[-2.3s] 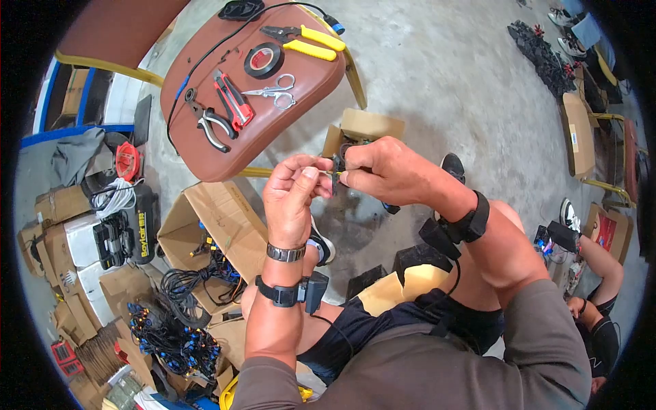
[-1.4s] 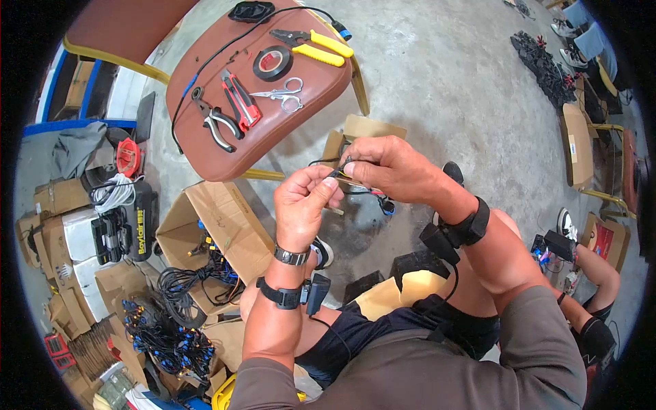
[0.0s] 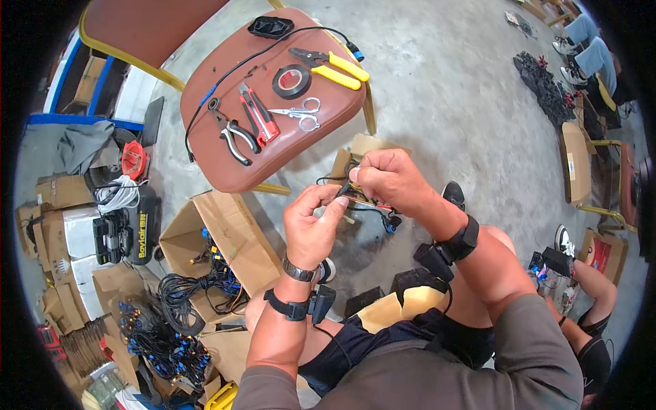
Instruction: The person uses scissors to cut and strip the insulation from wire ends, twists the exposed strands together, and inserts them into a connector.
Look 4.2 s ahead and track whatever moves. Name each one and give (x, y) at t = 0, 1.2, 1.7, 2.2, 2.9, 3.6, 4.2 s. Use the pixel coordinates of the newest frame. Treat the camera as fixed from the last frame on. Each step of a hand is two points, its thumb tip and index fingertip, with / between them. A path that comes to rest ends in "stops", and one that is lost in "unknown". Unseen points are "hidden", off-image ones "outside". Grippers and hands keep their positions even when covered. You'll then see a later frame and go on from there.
small silver scissors: (298, 114) (296, 116) (358, 164) (369, 205) (374, 204) (370, 211) (373, 214)
black wire harness with coloured connectors: (355, 197) (320, 220) (343, 235) (382, 239) (397, 244) (390, 251) (389, 250)
left hand: (342, 200)/(339, 191) (302, 196)/(306, 187) (308, 191)/(310, 185) (342, 190)/(344, 185) (362, 191)/(365, 187) (356, 197)/(359, 194) (362, 202)/(362, 202)
right hand: (355, 173)/(367, 189) (310, 118)/(299, 103) (361, 183)/(354, 167) (371, 240)/(365, 210) (375, 237)/(372, 219) (373, 241)/(379, 230) (374, 244)/(389, 233)

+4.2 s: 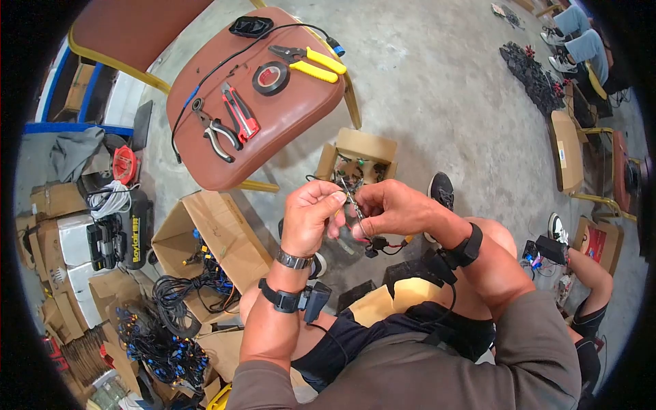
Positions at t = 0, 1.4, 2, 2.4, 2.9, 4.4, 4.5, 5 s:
small silver scissors: (355, 205) (332, 138) (281, 103) stops
black wire harness with coloured connectors: (371, 240) (339, 225) (300, 229) (329, 216) (346, 182) (367, 198) stops
left hand: (341, 193)/(341, 192) (314, 200)/(315, 189) (272, 207)/(274, 195) (306, 201)/(302, 189) (341, 186)/(340, 175) (349, 191)/(358, 187) (347, 190)/(355, 186) (346, 189)/(351, 189)
right hand: (355, 234)/(370, 222) (337, 155)/(335, 141) (280, 125)/(276, 117) (322, 203)/(320, 205) (356, 191)/(356, 188) (364, 164)/(364, 173) (364, 164)/(364, 173) (364, 174)/(358, 175)

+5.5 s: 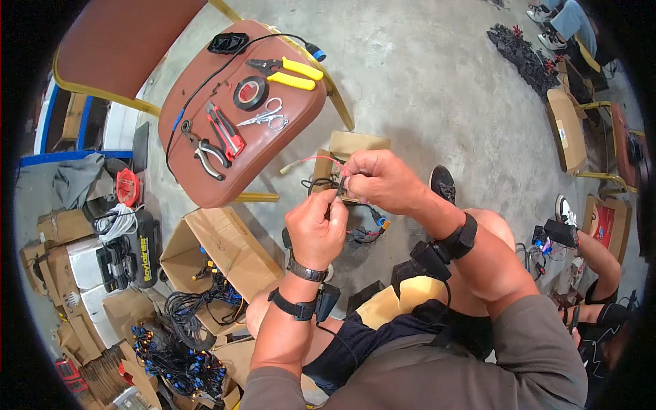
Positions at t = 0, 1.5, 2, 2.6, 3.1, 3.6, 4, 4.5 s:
black wire harness with coloured connectors: (353, 205) (342, 195) (345, 206) (330, 193) (332, 195) (339, 200) (342, 201) (345, 213)
left hand: (336, 198)/(335, 193) (340, 203)/(335, 185) (334, 200)/(326, 171) (320, 190)/(307, 169) (327, 192)/(317, 169) (339, 204)/(334, 199) (335, 202)/(334, 204) (336, 208)/(342, 207)
right hand: (350, 182)/(347, 185) (350, 189)/(348, 189) (349, 195)/(346, 196) (338, 203)/(346, 197) (346, 200)/(347, 196) (351, 200)/(350, 199) (353, 194)/(354, 190) (347, 200)/(344, 200)

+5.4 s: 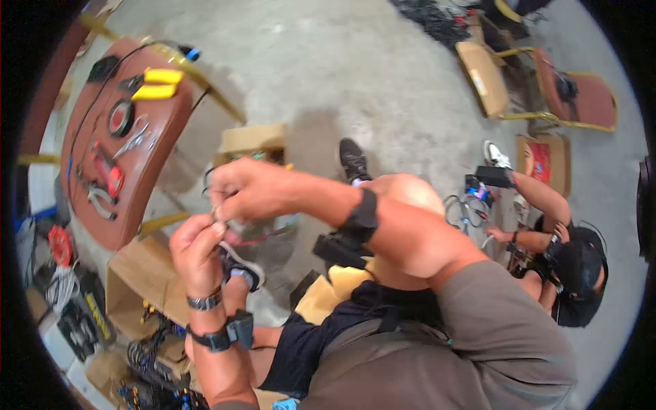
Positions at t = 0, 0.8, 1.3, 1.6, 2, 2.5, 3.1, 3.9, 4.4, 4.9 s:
black wire harness with coloured connectors: (236, 225) (216, 214) (218, 222) (220, 223) (222, 223) (222, 223) (215, 205) (216, 209) (213, 207) (211, 218)
left hand: (219, 225)/(222, 222) (206, 217)/(207, 209) (213, 225)/(216, 220) (216, 229)/(220, 225) (220, 231)/(219, 225) (221, 231)/(218, 231) (218, 218)/(221, 219) (218, 218)/(214, 214) (212, 216)/(200, 198) (206, 223)/(190, 201)
right hand: (224, 215)/(221, 210) (223, 208)/(221, 207) (227, 216)/(223, 215) (228, 219)/(231, 219) (228, 212)/(234, 220) (226, 212)/(234, 215) (219, 210)/(230, 210) (224, 211)/(229, 210) (227, 224)/(232, 212) (224, 219)/(225, 224)

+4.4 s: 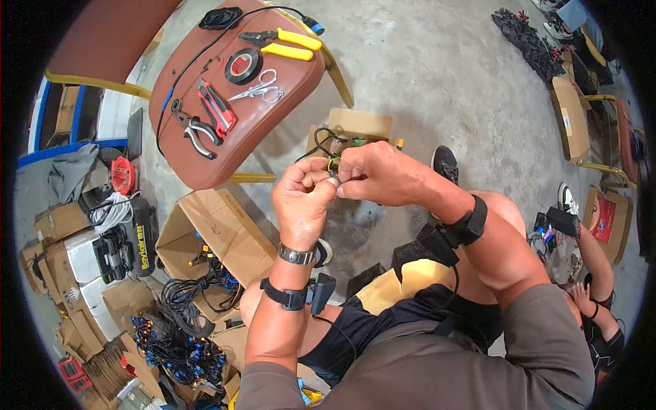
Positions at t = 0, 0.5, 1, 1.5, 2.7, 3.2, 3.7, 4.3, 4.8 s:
small silver scissors: (258, 90) (258, 90) (258, 90) (258, 90) (320, 193) (359, 167) (360, 168) (360, 171) (361, 174)
black wire harness with coloured connectors: (334, 172) (331, 182) (309, 170) (282, 198) (301, 206) (350, 170) (351, 156) stops
left hand: (331, 180)/(322, 161) (325, 185)/(314, 160) (319, 188)/(317, 180) (277, 203)/(275, 190) (283, 191)/(274, 178) (332, 162)/(326, 146) (326, 153)/(319, 138) (328, 155)/(321, 142) (335, 158)/(328, 143)
right hand: (346, 191)/(352, 182) (346, 186)/(344, 191) (326, 189)/(329, 192) (279, 166)/(277, 162) (322, 210)/(311, 193) (380, 191)/(376, 176) (385, 188)/(385, 166) (382, 192)/(384, 175) (378, 198)/(386, 182)

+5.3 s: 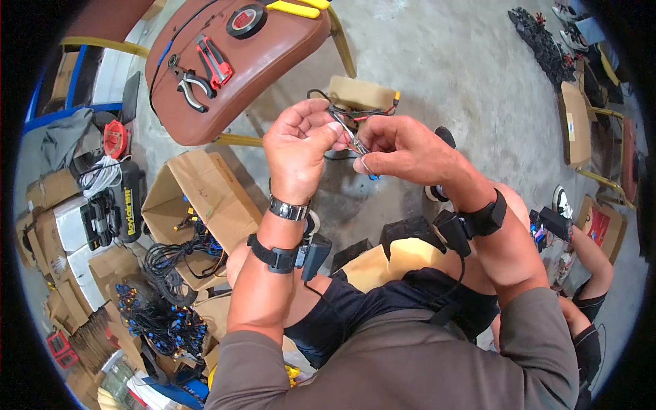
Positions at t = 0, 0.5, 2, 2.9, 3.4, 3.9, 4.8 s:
small silver scissors: (355, 143) (350, 143) (353, 151) (352, 154) (353, 156) (352, 156) (342, 139)
black wire harness with coloured connectors: (346, 117) (345, 116) (344, 129) (339, 135) (340, 135) (341, 136) (332, 121)
left hand: (335, 125)/(326, 103) (331, 126)/(321, 104) (336, 137)/(323, 102) (338, 146)/(327, 102) (338, 148)/(331, 106) (340, 148)/(332, 107) (328, 136)/(323, 93)
right hand: (361, 166)/(371, 158) (359, 172)/(371, 160) (366, 174)/(374, 154) (362, 179)/(372, 158) (361, 179)/(369, 157) (361, 179)/(368, 162) (356, 162)/(358, 146)

